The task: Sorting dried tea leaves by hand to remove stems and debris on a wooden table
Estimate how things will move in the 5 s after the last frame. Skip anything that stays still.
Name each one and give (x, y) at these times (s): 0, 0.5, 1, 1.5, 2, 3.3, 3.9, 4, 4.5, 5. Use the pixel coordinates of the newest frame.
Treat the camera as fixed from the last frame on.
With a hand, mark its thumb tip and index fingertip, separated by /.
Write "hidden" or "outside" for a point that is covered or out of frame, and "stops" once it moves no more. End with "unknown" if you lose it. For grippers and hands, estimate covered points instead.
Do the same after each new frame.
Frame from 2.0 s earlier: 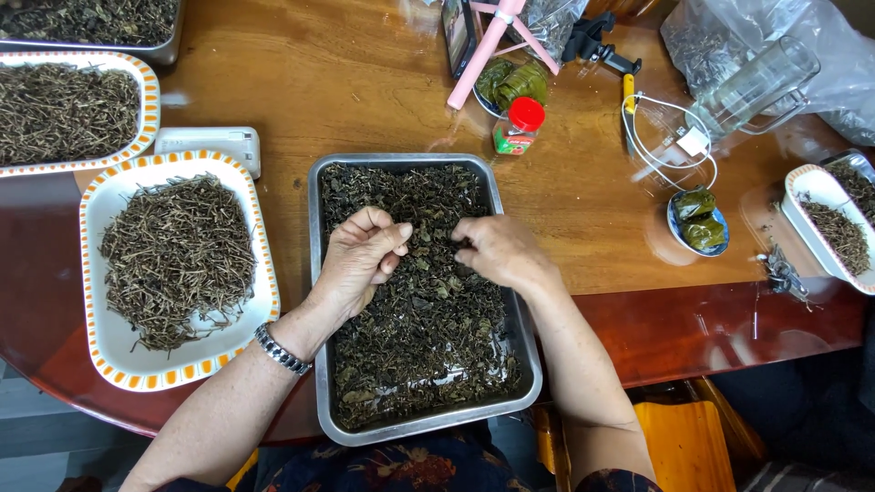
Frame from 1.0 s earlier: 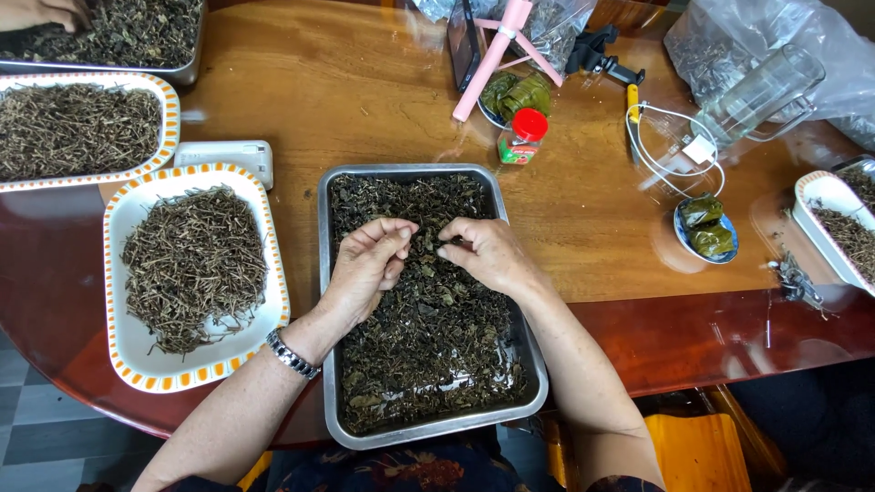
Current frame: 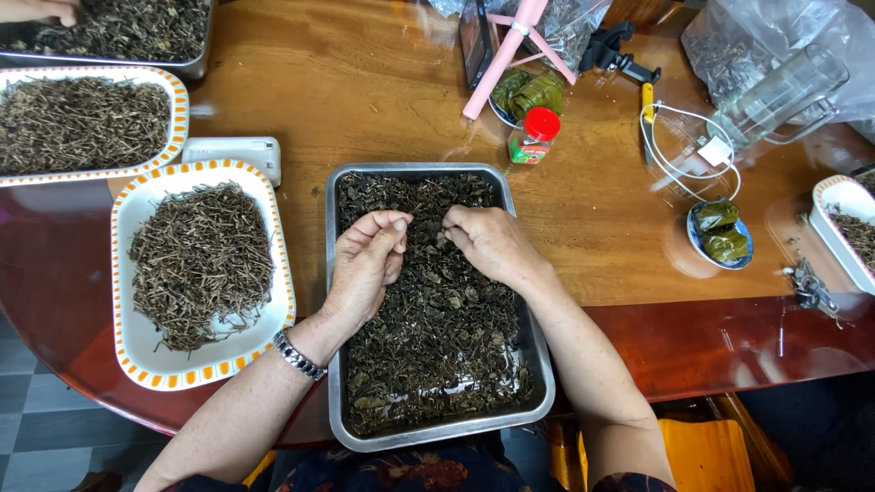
small bunch of tea stems: (390, 251) (390, 248) (384, 241) (378, 232) hidden (383, 247) (380, 249) (381, 249) (381, 250) (385, 255)
left hand: (402, 222)/(408, 217) (431, 243)/(423, 227) (414, 230)/(415, 224) (408, 221)/(407, 215) (402, 247)/(401, 245) (421, 235)/(425, 238) (382, 206)/(391, 227) (381, 206)/(389, 224) (386, 209)/(395, 223) (403, 219)/(410, 229)
right hand: (452, 231)/(441, 230) (447, 235)/(444, 235) (445, 266)/(440, 265) (438, 255)/(421, 244) (447, 243)/(439, 244) (437, 257)/(431, 256) (456, 244)/(451, 243) (445, 250)/(438, 249) (445, 270)/(437, 261) (445, 251)/(442, 249)

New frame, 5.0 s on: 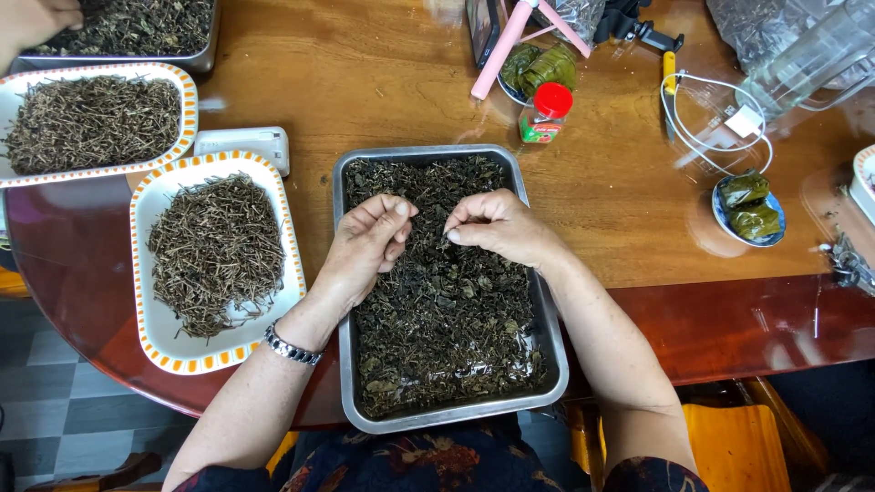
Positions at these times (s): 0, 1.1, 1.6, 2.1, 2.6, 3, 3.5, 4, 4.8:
small bunch of tea stems: hidden (468, 227) hidden hidden hidden hidden (494, 208) hidden hidden
left hand: (404, 201)/(412, 211) (407, 210)/(411, 216) (396, 211)/(411, 202) (420, 252)/(406, 248) (438, 240)/(446, 237) (443, 238)/(446, 235) (420, 208)/(422, 213) (410, 207)/(408, 197) (417, 228)/(425, 222)
right hand: (449, 232)/(446, 231) (455, 207)/(455, 213) (450, 241)/(438, 238) (458, 236)/(446, 235) (467, 217)/(457, 218) (445, 240)/(443, 229) (484, 183)/(485, 185) (473, 218)/(467, 219) (440, 234)/(436, 232)

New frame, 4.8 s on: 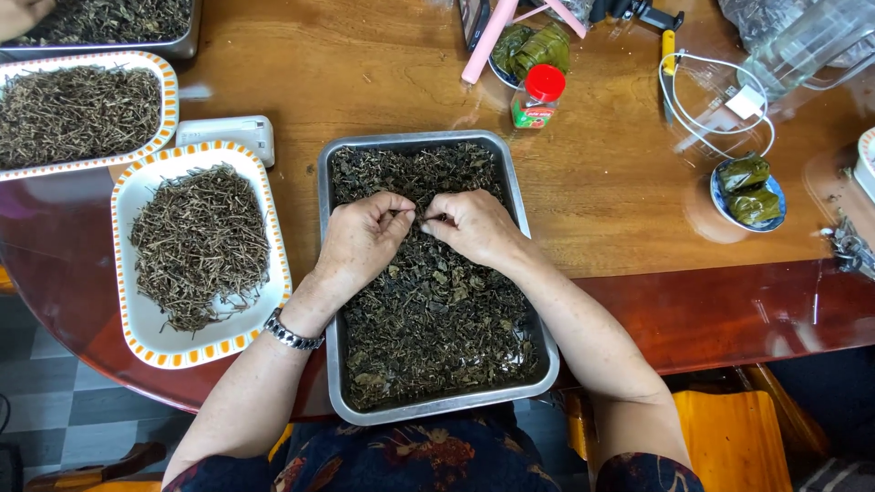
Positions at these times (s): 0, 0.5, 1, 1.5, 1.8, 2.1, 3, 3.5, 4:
small bunch of tea stems: hidden hidden hidden (479, 203) hidden hidden hidden hidden (495, 187)
left hand: (404, 216)/(412, 210) (405, 215)/(410, 212) (406, 224)/(416, 222) (417, 211)/(422, 213) (411, 202)/(414, 209) (409, 199)/(412, 206) (415, 206)/(419, 216) (432, 231)/(434, 229) (401, 211)/(411, 201)
right hand: (428, 222)/(424, 221) (427, 219)/(419, 210) (445, 203)/(440, 209) (466, 174)/(468, 185) (424, 235)/(417, 225) (436, 219)/(433, 223) (425, 204)/(427, 202) (433, 200)/(436, 202) (483, 163)/(470, 159)

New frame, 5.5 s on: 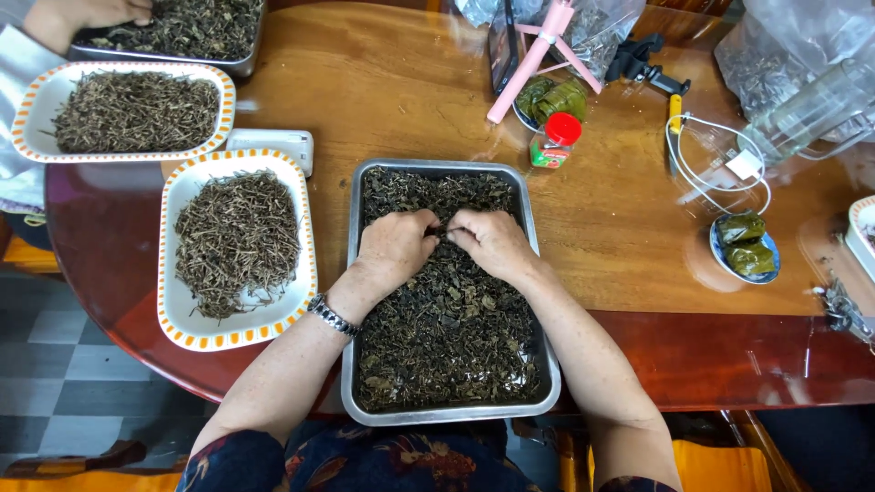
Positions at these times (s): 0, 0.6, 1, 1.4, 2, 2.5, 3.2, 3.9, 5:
left hand: (432, 240)/(434, 232) (446, 231)/(451, 231) (439, 243)/(443, 230) (425, 239)/(432, 232) (444, 259)/(448, 253) (439, 270)/(442, 276) (452, 243)/(460, 238) (445, 220)/(448, 220) (411, 204)/(424, 209)
right hand: (453, 234)/(446, 231) (454, 221)/(452, 220) (480, 201)/(481, 198) (504, 192)/(511, 193) (482, 204)/(473, 199) (472, 209)/(464, 206) (453, 235)/(452, 222) (447, 236)/(450, 244) (455, 273)/(450, 265)

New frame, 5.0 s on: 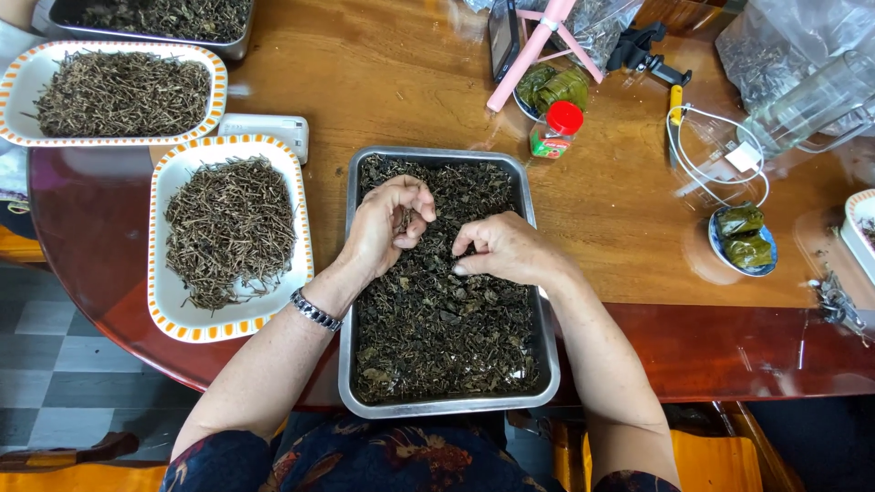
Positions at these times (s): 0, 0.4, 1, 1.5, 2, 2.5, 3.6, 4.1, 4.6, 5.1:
small bunch of tea stems: (401, 219) (404, 222) (406, 226) (411, 232) (417, 238) (423, 244) hidden (420, 222) stops
left hand: (414, 193)/(427, 198) (419, 204)/(430, 197) (425, 207)/(432, 198) (456, 236)/(460, 230) (461, 245)/(463, 245) (445, 225)/(453, 230) (445, 206)/(447, 208) (457, 227)/(462, 218) (452, 221)/(455, 217) (448, 216)/(451, 212)
right hand: (459, 264)/(453, 256) (463, 242)/(458, 240) (452, 232)/(451, 237) (464, 208)/(463, 215) (455, 226)/(452, 228) (469, 201)/(468, 204) (456, 227)/(448, 230) (465, 215)/(465, 224) (485, 187)/(464, 208) (468, 217)/(468, 202)

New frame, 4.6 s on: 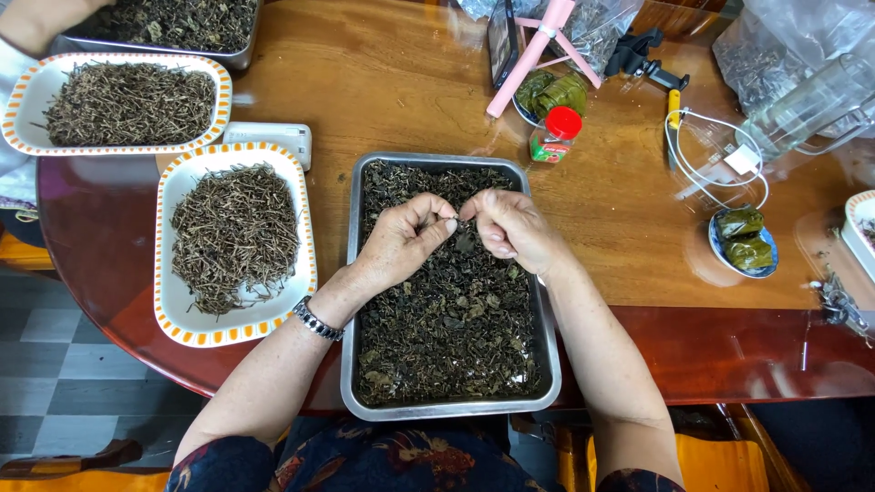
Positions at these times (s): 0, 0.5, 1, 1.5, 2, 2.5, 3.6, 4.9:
small bunch of tea stems: (422, 224) (419, 221) (419, 224) (395, 222) (385, 216) (391, 216) hidden hidden
left hand: (452, 224)/(455, 220) (448, 219)/(451, 215) (458, 220)/(461, 220) (411, 194)/(417, 191) (396, 193)/(404, 184) (405, 193)/(415, 187) (424, 237)/(423, 242) (437, 234)/(442, 233)
right hand: (485, 191)/(465, 212) (468, 220)/(468, 206) (462, 214)/(462, 215) (463, 225)/(452, 222) (386, 294)/(390, 278) (448, 225)/(453, 227) (488, 192)/(485, 199) (457, 198)/(457, 197)

